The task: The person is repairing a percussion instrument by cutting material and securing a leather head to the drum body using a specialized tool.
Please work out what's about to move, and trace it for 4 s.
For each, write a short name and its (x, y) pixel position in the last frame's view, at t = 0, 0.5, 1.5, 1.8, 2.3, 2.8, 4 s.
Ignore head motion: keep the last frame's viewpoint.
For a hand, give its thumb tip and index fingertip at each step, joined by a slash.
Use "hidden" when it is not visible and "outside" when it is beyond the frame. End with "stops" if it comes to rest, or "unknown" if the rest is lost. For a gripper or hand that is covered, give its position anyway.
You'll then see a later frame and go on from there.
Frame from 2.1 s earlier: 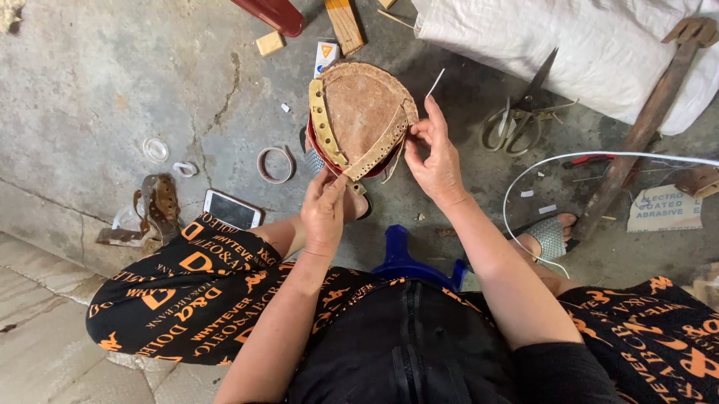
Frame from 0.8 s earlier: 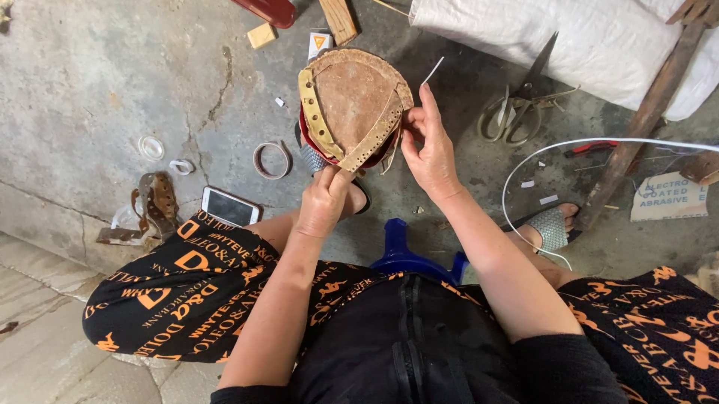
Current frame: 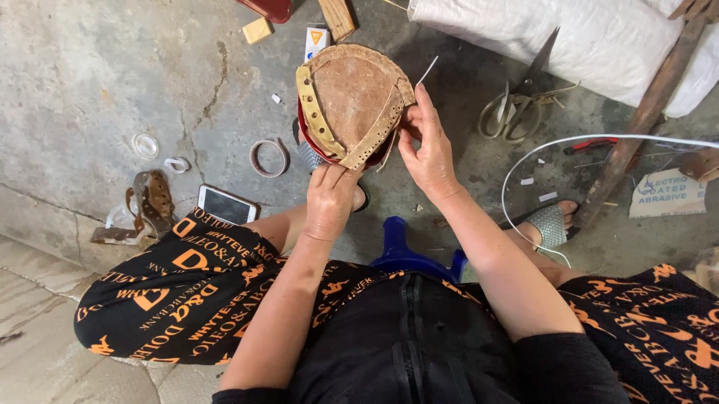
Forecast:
small white tape strip: (428, 71) (432, 73) (393, 165) (395, 167) (384, 169) (384, 164) (380, 162)
left hand: (361, 170)/(362, 163) (365, 165)/(364, 164) (357, 171)/(371, 167) (357, 172)/(373, 171) (360, 176)/(373, 175) (362, 177)/(373, 175) (373, 166)/(370, 162)
right hand: (406, 134)/(422, 86) (411, 132)/(426, 88) (407, 174)/(404, 163) (403, 174)/(404, 167) (389, 173)/(389, 169) stops

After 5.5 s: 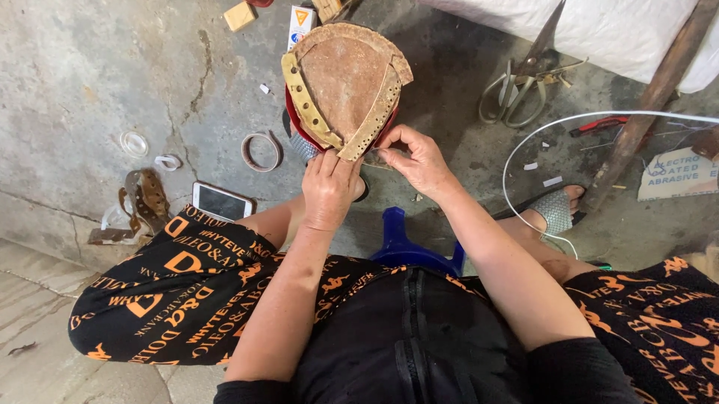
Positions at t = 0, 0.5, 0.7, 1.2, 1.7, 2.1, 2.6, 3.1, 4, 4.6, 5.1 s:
right hand: (379, 157)/(382, 152) (373, 145)/(381, 138) (390, 135)/(401, 128) (368, 153)/(388, 141) (369, 159)/(369, 154) (363, 158)/(366, 156) (376, 150)/(379, 144) (376, 151)/(378, 141) (366, 150)/(375, 146) (375, 153)/(378, 142) (373, 161)/(375, 143)

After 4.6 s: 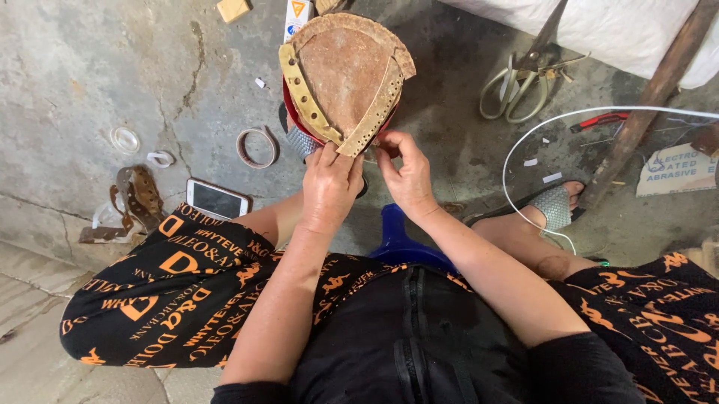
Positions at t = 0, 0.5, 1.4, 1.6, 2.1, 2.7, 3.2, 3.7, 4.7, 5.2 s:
right hand: (375, 151)/(378, 140) (373, 159)/(375, 141) (369, 170)/(373, 136) (364, 172)/(369, 138) (364, 173)/(374, 138) (367, 170)/(369, 146) (369, 169)/(373, 143) (371, 167)/(372, 139) (377, 161)/(375, 139) (372, 160)/(371, 152)

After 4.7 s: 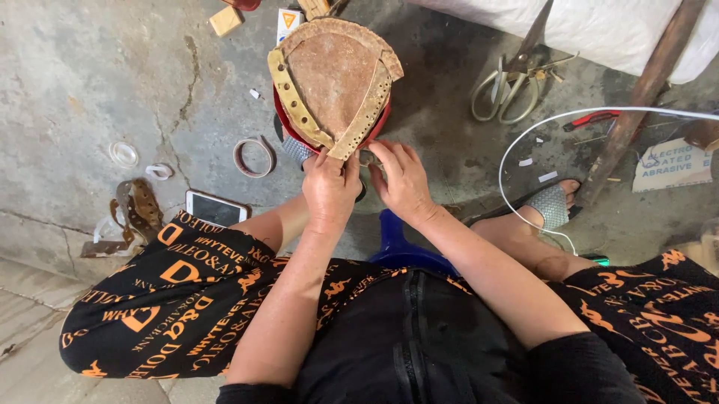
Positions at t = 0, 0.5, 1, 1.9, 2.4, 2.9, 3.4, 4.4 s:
left hand: (358, 150)/(347, 164) (357, 148)/(347, 164) (360, 149)/(349, 164) (362, 152)/(350, 160) (358, 150)/(351, 150) stops
right hand: (372, 162)/(368, 140) (367, 162)/(366, 153) (362, 144)/(371, 142) (367, 165)/(367, 141) (362, 169)/(361, 145) (361, 171)/(363, 141) (360, 173)/(359, 148) (363, 161)/(363, 147)

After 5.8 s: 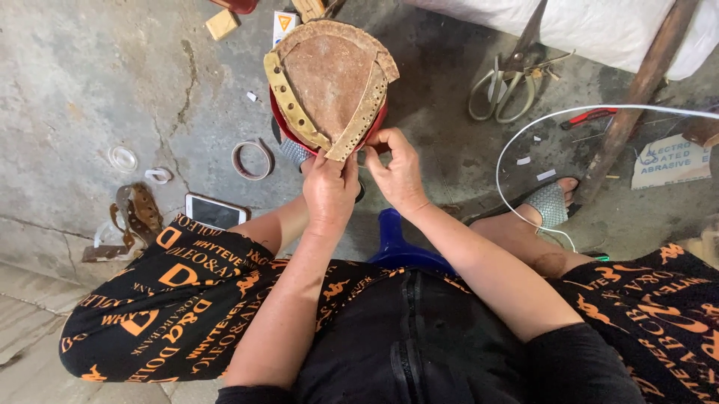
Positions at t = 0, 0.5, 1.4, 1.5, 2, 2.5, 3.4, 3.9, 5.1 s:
red drum with tan leather head: (329, 88) (330, 87) (326, 89) (326, 89) (328, 86) (328, 88) (326, 96) (324, 99) outside
left hand: (356, 154)/(350, 152) (354, 157)/(350, 149) (353, 156)/(349, 146) (352, 155)/(349, 146) (355, 157)/(352, 146) (354, 154)/(348, 147) (345, 173)/(344, 152) (317, 188)/(303, 168) (340, 56)/outside
right hand: (367, 148)/(368, 143) (365, 144)/(370, 143) (363, 146)/(367, 144) (364, 147)/(368, 144) (367, 147)/(371, 144) (369, 142)/(372, 143) (378, 138)/(354, 106) (344, 63)/(333, 11) outside

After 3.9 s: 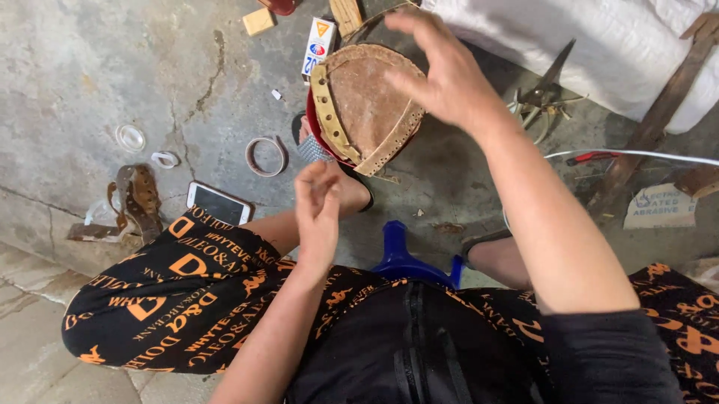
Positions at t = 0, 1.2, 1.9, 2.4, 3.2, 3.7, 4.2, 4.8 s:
red drum with tan leather head: (364, 108) (391, 17) outside outside outside stops
small white tape strip: hidden (400, 56) outside outside hidden hidden hidden hidden
left hand: (340, 191)/(330, 170) (379, 71)/outside outside (415, 10)/(412, 1) outside outside outside outside
right hand: (390, 77)/(386, 30) outside (443, 20)/outside (433, 0)/outside outside stops

